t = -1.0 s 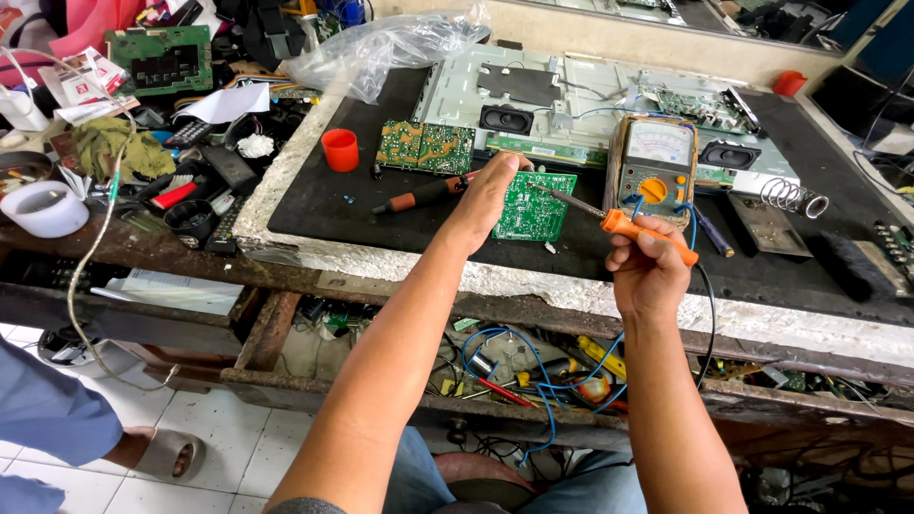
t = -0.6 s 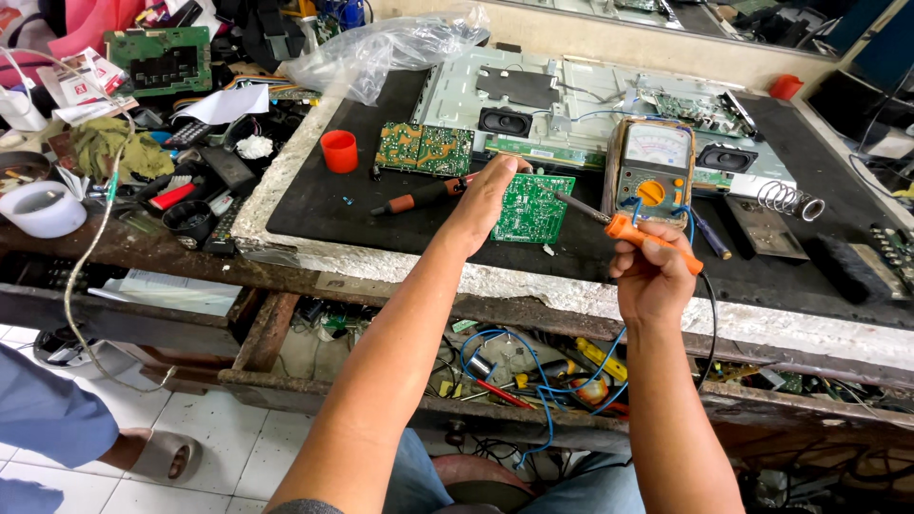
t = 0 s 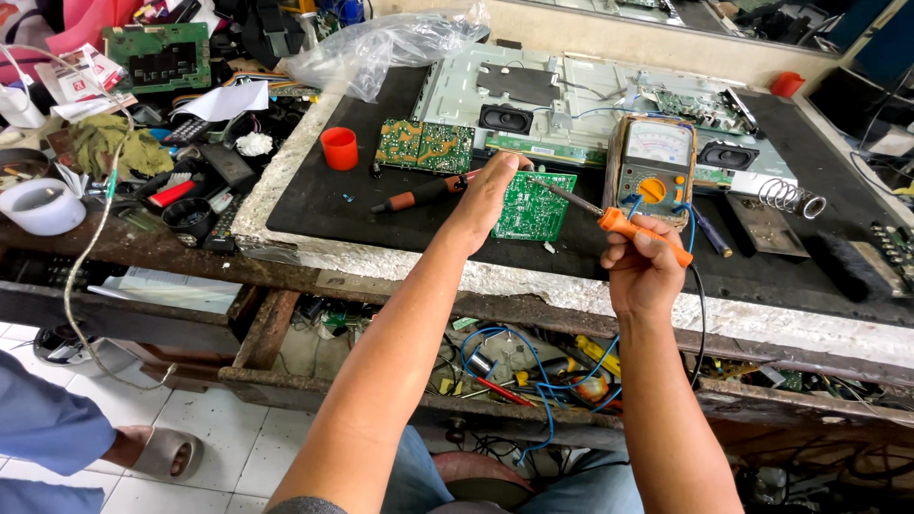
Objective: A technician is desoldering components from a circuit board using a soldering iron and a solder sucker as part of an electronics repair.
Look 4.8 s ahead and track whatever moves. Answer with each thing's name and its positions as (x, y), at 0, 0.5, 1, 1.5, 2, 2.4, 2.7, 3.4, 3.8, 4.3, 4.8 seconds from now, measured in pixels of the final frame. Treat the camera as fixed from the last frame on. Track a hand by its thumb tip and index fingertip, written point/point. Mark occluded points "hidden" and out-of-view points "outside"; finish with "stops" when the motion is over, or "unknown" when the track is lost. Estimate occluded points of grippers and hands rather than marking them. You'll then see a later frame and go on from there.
orange-handled soldering iron: (614, 221) (614, 220) (614, 222) (617, 221) (626, 221) (630, 211) stops
right hand: (641, 240)/(640, 219) (640, 241)/(641, 220) (638, 242)/(640, 223) (642, 243)/(644, 223) (651, 241)/(653, 221) (657, 223)/(652, 207) (657, 222)/(652, 203) (656, 225)/(653, 207) (655, 224)/(652, 206) (663, 210)/(653, 193) (660, 217)/(654, 200)

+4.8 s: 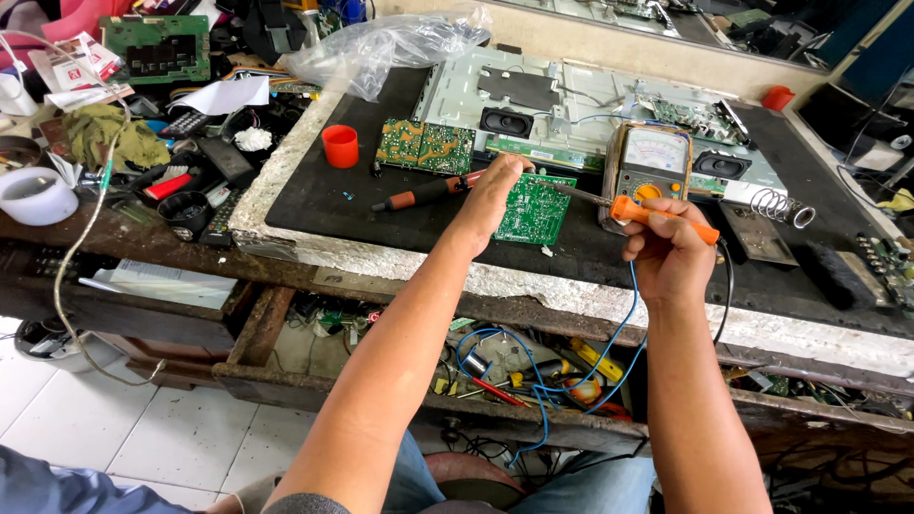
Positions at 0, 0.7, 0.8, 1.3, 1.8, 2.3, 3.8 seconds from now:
orange-handled soldering iron: (627, 208) (646, 258) (636, 264) (629, 258) (624, 256) (623, 253) outside
small green circuit board: (533, 210) (531, 207) (530, 206) (531, 206) (530, 206) (530, 206) (549, 220)
left hand: (517, 165)/(531, 172) (516, 163)/(531, 169) (515, 164)/(530, 168) (515, 162)/(530, 166) (514, 163)/(529, 168) (515, 162)/(528, 167) (517, 208)/(534, 195)
right hand: (657, 222)/(651, 205) (670, 285)/(675, 267) (658, 292)/(661, 274) (648, 286)/(652, 265) (639, 283)/(645, 261) (639, 278)/(644, 256) outside

